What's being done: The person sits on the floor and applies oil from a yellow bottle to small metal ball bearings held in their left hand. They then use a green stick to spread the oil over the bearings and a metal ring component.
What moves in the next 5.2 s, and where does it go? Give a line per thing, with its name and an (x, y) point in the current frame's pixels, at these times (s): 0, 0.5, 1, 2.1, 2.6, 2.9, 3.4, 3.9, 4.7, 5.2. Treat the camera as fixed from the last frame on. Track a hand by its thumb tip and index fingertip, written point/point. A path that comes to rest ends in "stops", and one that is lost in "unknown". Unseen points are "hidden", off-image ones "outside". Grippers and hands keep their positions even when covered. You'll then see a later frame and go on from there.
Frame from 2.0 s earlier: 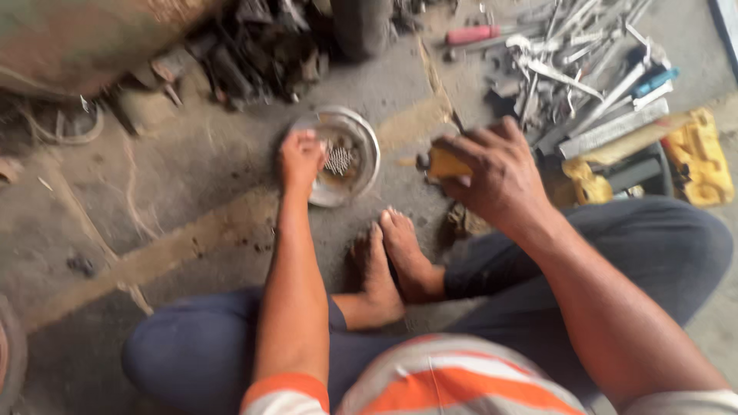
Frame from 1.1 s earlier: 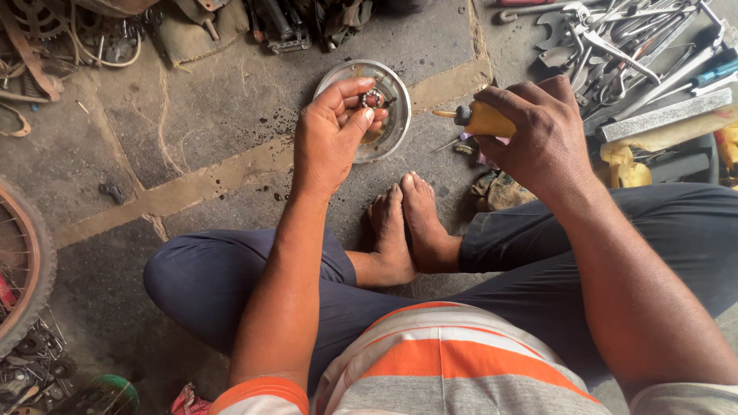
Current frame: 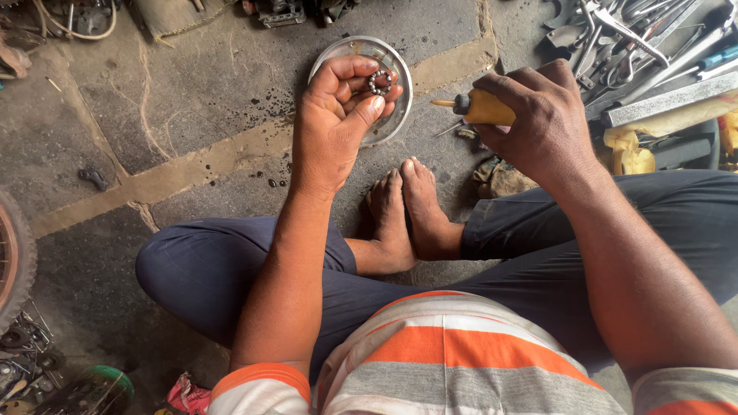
yellow oil bottle: (487, 107) (483, 107) (483, 108) (484, 108) (483, 106) (485, 102) (465, 46) (441, 56) stops
metal ball bearing ring: (381, 82) (379, 83) (380, 83) (377, 94) (370, 83) (371, 85) (360, 103) (358, 102) (334, 68) (348, 62)
pink rag: (491, 136) (491, 136) (491, 136) (491, 136) (491, 136) (491, 136) (491, 136) (491, 136) (491, 136) (545, 152)
left hand: (379, 98)/(374, 68) (382, 100)/(371, 71) (380, 98)/(381, 61) (378, 95)/(380, 73) (356, 88)/(369, 64) (364, 86)/(369, 70) (355, 104)/(356, 86) (355, 104)/(355, 88) (333, 68)/(329, 50) (347, 67)/(344, 49)
right hand: (479, 125)/(477, 86) (476, 126)/(476, 91) (476, 127)/(476, 91) (476, 127)/(478, 91) (476, 125)/(480, 90) (473, 120)/(479, 86) (459, 61)/(468, 30) (501, 42)/(497, 13) (619, 33)/(625, 33) (556, 180)/(567, 154)

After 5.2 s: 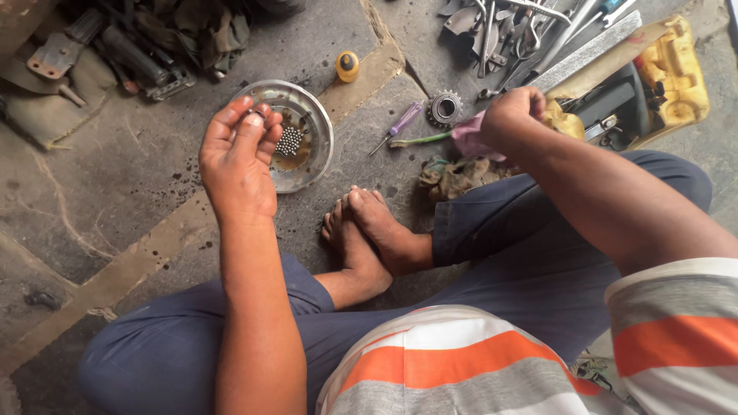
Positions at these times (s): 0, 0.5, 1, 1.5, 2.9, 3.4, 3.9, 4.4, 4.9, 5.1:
metal ball bearing ring: (256, 115) (270, 135) (255, 157) (290, 167) (293, 167) (291, 172) (289, 172) (294, 168) (290, 165) (297, 167)
green toothbrush: (422, 139) (364, 152) (212, 237) (145, 332) (138, 367) outside (188, 353) (189, 357) outside (210, 338)
pink rag: (475, 137) (490, 140) stops
left hand: (256, 121)/(248, 104) (264, 140)/(268, 130) (251, 156)/(254, 148) (279, 158)/(296, 166) (284, 159)/(297, 167) (280, 171)/(291, 162) (291, 179)/(286, 158) (292, 172)/(294, 157) (283, 163)/(297, 162) (292, 172)/(290, 153)
right hand: (500, 155)/(503, 127) (398, 146)/(399, 135) (334, 158)/(319, 149) (335, 164)/(312, 153) (320, 166)/(302, 157) (326, 177)/(302, 166) (335, 185)/(332, 179) (333, 179)/(327, 170) (320, 173)/(298, 159) (336, 178)/(335, 168)

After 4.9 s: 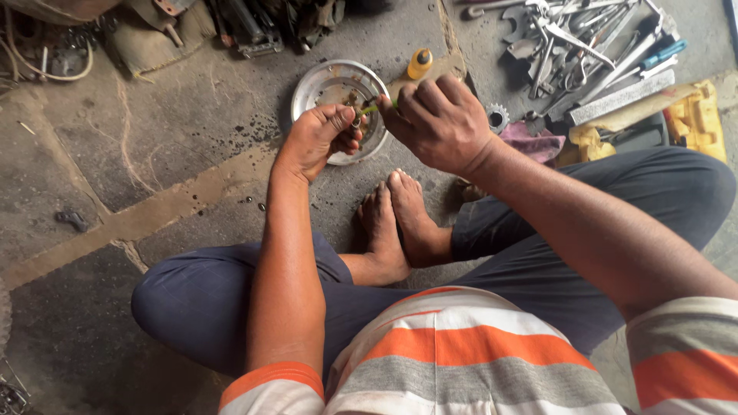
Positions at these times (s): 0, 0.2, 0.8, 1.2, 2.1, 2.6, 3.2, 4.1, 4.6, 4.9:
green toothbrush: (379, 106) (381, 135) (393, 118) (391, 114) (390, 106) (404, 120) (383, 113) (400, 120) (386, 113) (375, 114)
left hand: (352, 114)/(361, 119) (358, 124)/(359, 108) (359, 118)/(365, 118) (357, 120)/(355, 101) (354, 112)/(360, 104) (347, 110)/(346, 97) (364, 114)/(369, 103) (362, 113)/(363, 97) (356, 110)/(355, 98) (359, 107)/(356, 99)
right hand: (396, 118)/(382, 100) (396, 139)/(394, 131) (403, 126)/(398, 115) (402, 125)/(403, 115) (405, 113)/(403, 97) (414, 124)/(410, 130) (397, 128)/(395, 116) (413, 121)/(411, 117) (407, 126)/(406, 118) (387, 127)/(387, 119)

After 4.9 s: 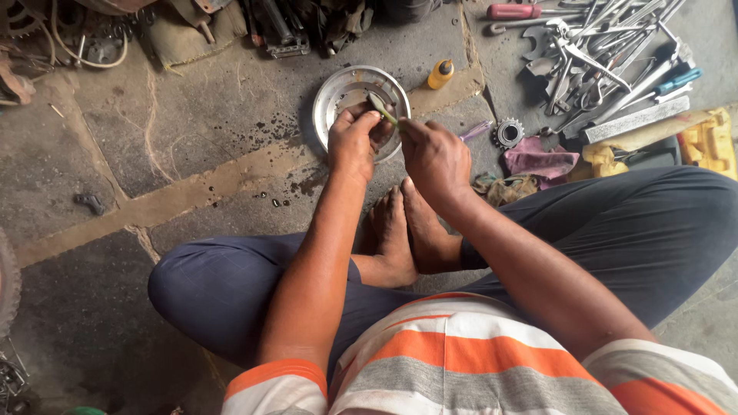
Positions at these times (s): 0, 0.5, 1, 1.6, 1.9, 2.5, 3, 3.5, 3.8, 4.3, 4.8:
metal ball bearing ring: (376, 113) (369, 114) (366, 113) (355, 105) (359, 107) (359, 109) (332, 87) (348, 96) (338, 97) (348, 101) (351, 104)
green toothbrush: (391, 118) (382, 118) (384, 116) (397, 121) (385, 122) (386, 122) (400, 103) (365, 99) (363, 108) stops
left hand: (373, 111)/(371, 103) (368, 112)/(365, 106) (364, 117)/(361, 108) (355, 107)/(352, 97) (363, 108)/(361, 99) (359, 111)/(359, 103) (334, 104)/(329, 90) (341, 94)/(340, 83) (349, 93)/(348, 83) (350, 101)/(350, 90) (350, 108)/(349, 94)
right hand: (402, 130)/(402, 123) (399, 138)/(395, 130) (397, 135)/(393, 124) (405, 136)/(407, 128) (398, 134)/(397, 129) (395, 132)/(396, 130) (406, 122)/(403, 116) (381, 119)/(383, 114) (380, 121)/(379, 113) (383, 124)/(382, 120) (384, 129)/(383, 122)

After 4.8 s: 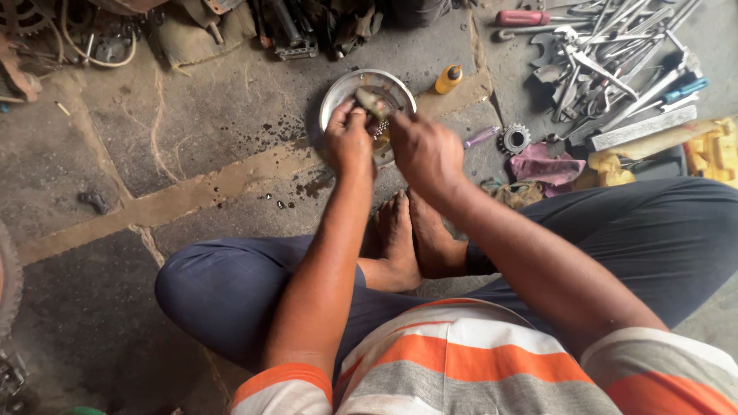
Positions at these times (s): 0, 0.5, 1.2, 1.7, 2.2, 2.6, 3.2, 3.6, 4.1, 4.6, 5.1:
metal ball bearing ring: (362, 107) (361, 113) (378, 115) (377, 118) (372, 115) (368, 118) (381, 120) (381, 118) (378, 118) stops
green toothbrush: (381, 111) (378, 123) (398, 127) (391, 116) (395, 127) (420, 125) (484, 171) stops
left hand: (361, 111)/(360, 97) (360, 111)/(362, 97) (377, 118)/(380, 103) (373, 119)/(375, 107) (369, 118)/(371, 105) (365, 125)/(366, 108) (373, 121)/(377, 113) (376, 124)/(382, 117) (373, 122)/(378, 112) (376, 123)/(379, 119) (375, 125)/(377, 121)
right hand: (395, 134)/(394, 126) (396, 140)/(395, 133) (415, 142)/(417, 137) (408, 137)/(407, 130) (407, 128)/(408, 129) (437, 137)/(438, 140) (418, 140)/(414, 129) (392, 123)/(391, 114) (387, 121)/(386, 115) stops

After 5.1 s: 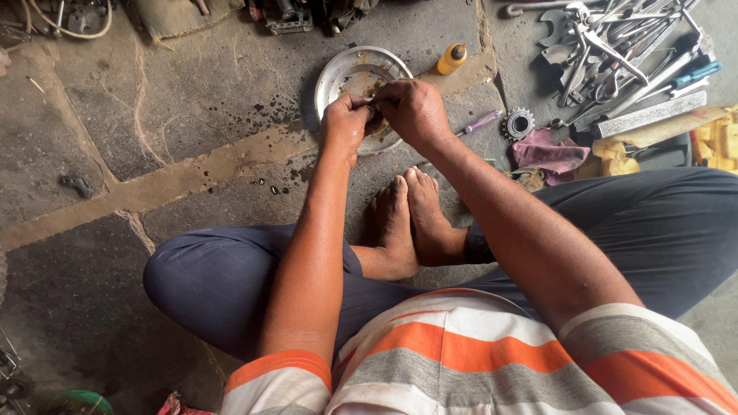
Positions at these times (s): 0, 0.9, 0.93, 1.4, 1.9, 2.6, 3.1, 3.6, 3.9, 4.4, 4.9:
green toothbrush: (488, 161) (488, 161) (488, 161) (488, 161) (488, 161) (488, 161) (488, 161) (439, 163) (436, 148) (429, 111) (416, 116)
left hand: (372, 107)/(374, 104) (364, 95)/(364, 84) (364, 95)/(364, 84) (362, 94)/(363, 84) (365, 104)/(370, 99) (361, 110)/(365, 105) (359, 99)/(365, 100) (355, 94)/(358, 93) (363, 93)/(358, 93) (363, 93)/(369, 97) (381, 94)/(384, 112)
right hand: (380, 107)/(378, 99) (380, 93)/(381, 88) (381, 94)/(380, 86) (379, 102)/(376, 87) (381, 109)/(376, 93) (376, 113)/(372, 101) (374, 110)/(372, 97) (451, 156)/(451, 153) (453, 153)/(455, 148) (443, 121)/(438, 107) (435, 114)/(419, 101)

